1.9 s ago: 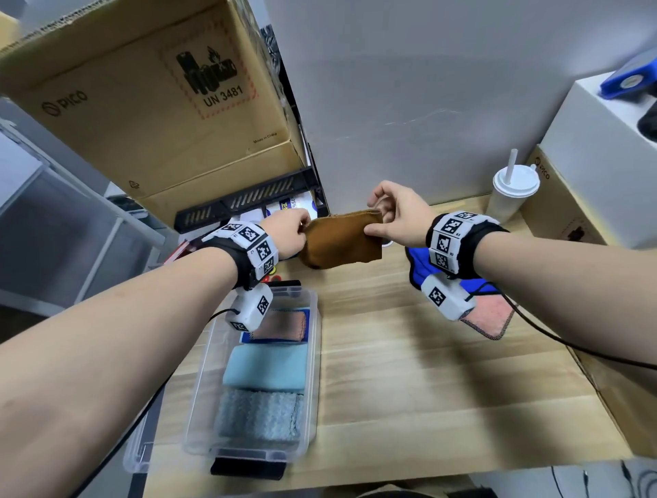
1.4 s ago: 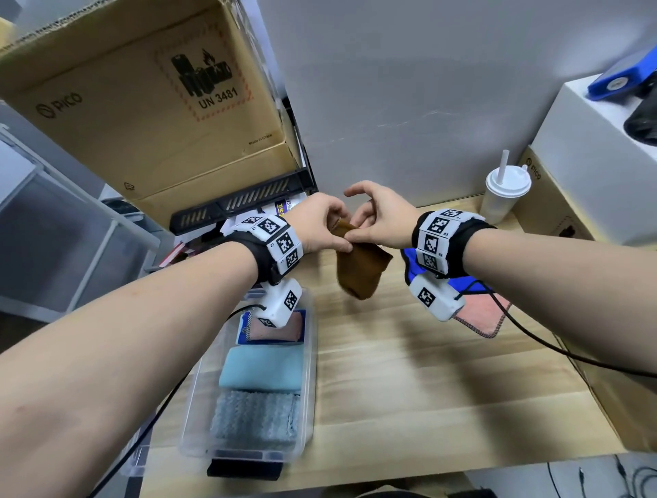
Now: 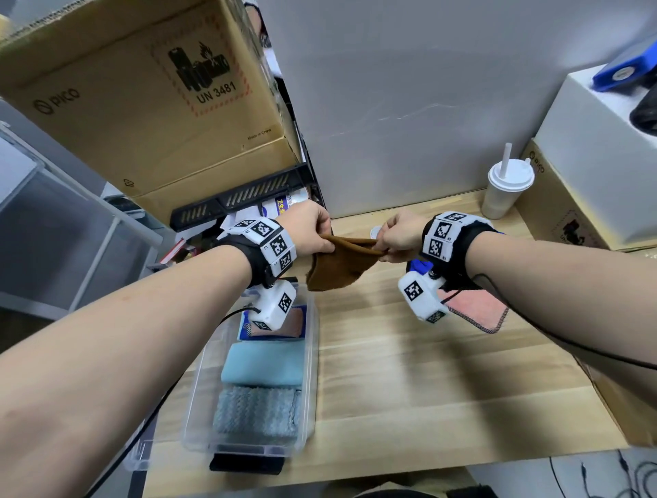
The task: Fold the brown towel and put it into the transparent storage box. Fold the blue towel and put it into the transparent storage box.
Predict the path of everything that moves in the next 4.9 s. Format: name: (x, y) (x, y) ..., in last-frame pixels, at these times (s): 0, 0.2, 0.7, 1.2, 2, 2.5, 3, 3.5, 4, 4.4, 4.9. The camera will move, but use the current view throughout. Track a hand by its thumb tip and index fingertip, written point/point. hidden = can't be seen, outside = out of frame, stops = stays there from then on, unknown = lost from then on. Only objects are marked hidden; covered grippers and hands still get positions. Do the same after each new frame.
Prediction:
brown towel: (341, 262) (341, 270) (352, 265) (379, 318) (386, 352) (392, 364) (356, 273) (241, 270) (251, 318) (252, 317) (263, 316)
left hand: (333, 247)/(324, 242) (338, 249)/(329, 245) (328, 254)/(327, 253) (353, 328)/(357, 325) (363, 343)/(364, 332) (374, 387)/(370, 345) (347, 291)/(347, 284) (247, 267)/(244, 271) (255, 308)/(247, 299) (256, 309)/(251, 304) (267, 313)/(264, 312)
right hand: (373, 249)/(378, 245) (373, 252)/(373, 247) (384, 244)/(382, 234) (407, 315)/(405, 316) (395, 320)/(397, 315) (395, 363)/(405, 359) (363, 276)/(358, 262) (269, 255)/(255, 238) (283, 309)/(281, 298) (274, 303)/(270, 299) (276, 312)/(274, 311)

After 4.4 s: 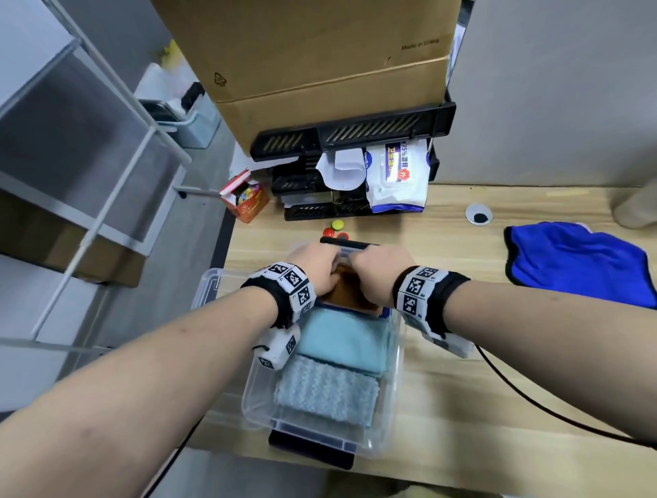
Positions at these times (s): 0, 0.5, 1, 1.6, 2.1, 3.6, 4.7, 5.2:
brown towel: (347, 291) (359, 292) (371, 295) stops
blue towel with black trim: (578, 263) (578, 263) (578, 263) (644, 265) (630, 296) (645, 242) outside outside
left hand: (335, 275)/(331, 269) (348, 283)/(342, 281) (470, 241)/(460, 242) (492, 281)/(479, 280) (502, 285)/(498, 265) (495, 163)/(480, 176) (553, 182)/(538, 190) (535, 177)/(560, 172)
right hand: (365, 276)/(357, 269) (368, 288)/(361, 285) (530, 252)/(519, 243) (532, 303)/(541, 303) (514, 263)/(518, 256) (553, 216)/(569, 235) (555, 223)/(541, 231) (576, 212)/(566, 193)

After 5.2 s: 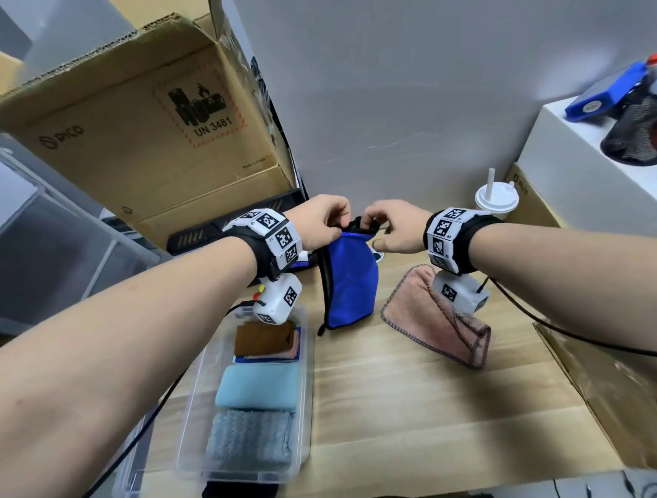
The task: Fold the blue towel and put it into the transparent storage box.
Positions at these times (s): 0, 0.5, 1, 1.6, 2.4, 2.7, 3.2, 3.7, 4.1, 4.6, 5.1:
blue towel with black trim: (349, 277) (355, 263) (369, 257) (354, 255) (343, 252) (355, 257) (343, 240) (369, 356) (366, 351) (366, 346) (361, 343)
left hand: (334, 230)/(343, 225) (324, 237)/(328, 235) (322, 244)/(320, 236) (316, 228)/(301, 240) (306, 225)/(313, 224) (310, 228)/(312, 208) (302, 230)/(312, 219) (344, 385)/(348, 376) (334, 332)/(338, 329) (339, 329)/(340, 326) (360, 386)/(352, 366)
right hand: (375, 245)/(364, 235) (358, 234)/(368, 225) (356, 215)/(367, 207) (360, 208)/(362, 202) (360, 210)/(368, 210) (362, 209)/(363, 191) (363, 209)/(364, 206) (400, 362)/(399, 356) (379, 322)/(378, 319) (369, 319)/(363, 314) (390, 379)/(377, 354)

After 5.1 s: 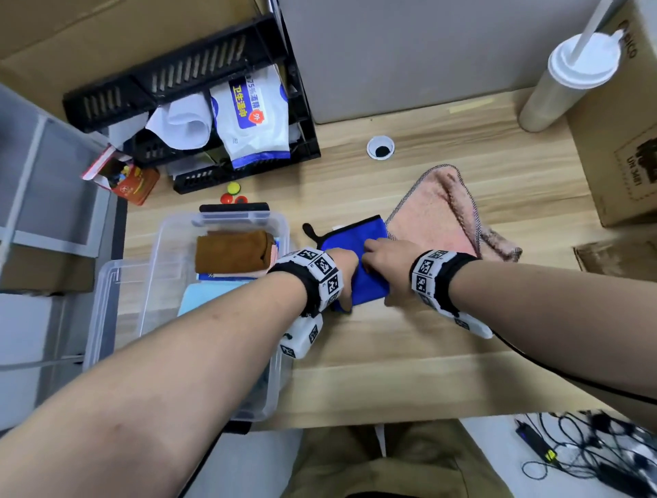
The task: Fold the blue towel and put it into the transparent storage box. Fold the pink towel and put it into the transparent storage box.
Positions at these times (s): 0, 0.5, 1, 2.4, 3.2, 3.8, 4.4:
blue towel with black trim: (357, 259) (372, 272) (372, 272) (318, 207) (213, 255) (219, 253) (222, 256)
left hand: (353, 309)/(344, 285) (347, 293)/(348, 289) (338, 258)/(341, 254) (298, 181)/(291, 197) (206, 241)/(193, 227) (210, 240)/(217, 238) (215, 213)/(211, 215)
right hand: (389, 301)/(375, 271) (386, 281)/(387, 277) (385, 260)/(389, 251) (346, 183)/(329, 167) (250, 236)/(239, 235) (257, 260)/(249, 246) (247, 227)/(237, 225)

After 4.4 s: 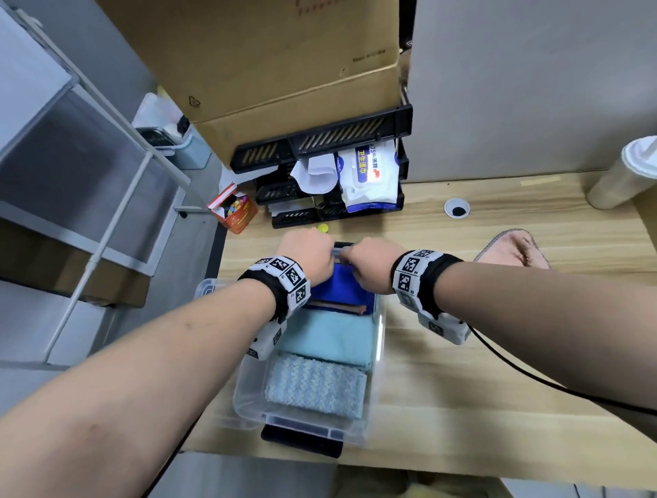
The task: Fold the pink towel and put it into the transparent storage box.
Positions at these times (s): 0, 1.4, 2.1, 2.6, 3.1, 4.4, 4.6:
pink towel with dark stitched edge: (513, 253) (494, 288) (474, 229) (487, 233) (481, 231) (471, 218) (477, 221)
left hand: (332, 250)/(324, 251) (461, 286)/(441, 273) (461, 223)/(459, 247) (477, 236)/(458, 269) (460, 223)/(475, 224) (409, 210)/(404, 198) (418, 208)/(412, 204)
right hand: (359, 265)/(346, 262) (501, 266)/(509, 277) (492, 189)/(481, 202) (499, 193)/(481, 206) (504, 191)/(477, 195) (530, 218)/(530, 203) (537, 209)/(538, 212)

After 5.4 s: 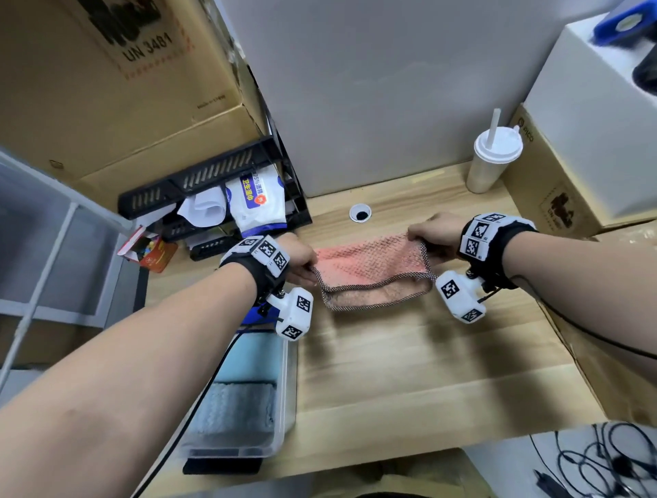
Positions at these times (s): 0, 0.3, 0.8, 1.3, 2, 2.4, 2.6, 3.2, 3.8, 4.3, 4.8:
pink towel with dark stitched edge: (372, 271) (386, 295) (384, 296) (385, 300) (387, 305) (390, 307) (390, 297) (375, 263) (375, 263) (388, 277) (383, 257)
left hand: (314, 263)/(313, 263) (345, 307)/(335, 298) (339, 318)/(345, 312) (335, 311)/(336, 306) (343, 291)/(341, 275) (347, 298)/(344, 296) (354, 294)/(348, 292) (373, 226)/(375, 240) (364, 260)/(379, 245) (386, 279)/(373, 281) (365, 272)/(372, 254)
right hand: (408, 238)/(414, 243) (429, 286)/(440, 291) (432, 306)/(422, 299) (432, 315)/(435, 313) (421, 280)/(417, 264) (420, 288)/(424, 277) (410, 278)/(418, 263) (377, 258)/(376, 232) (388, 267)/(378, 237) (392, 268)/(393, 272) (405, 264)/(393, 254)

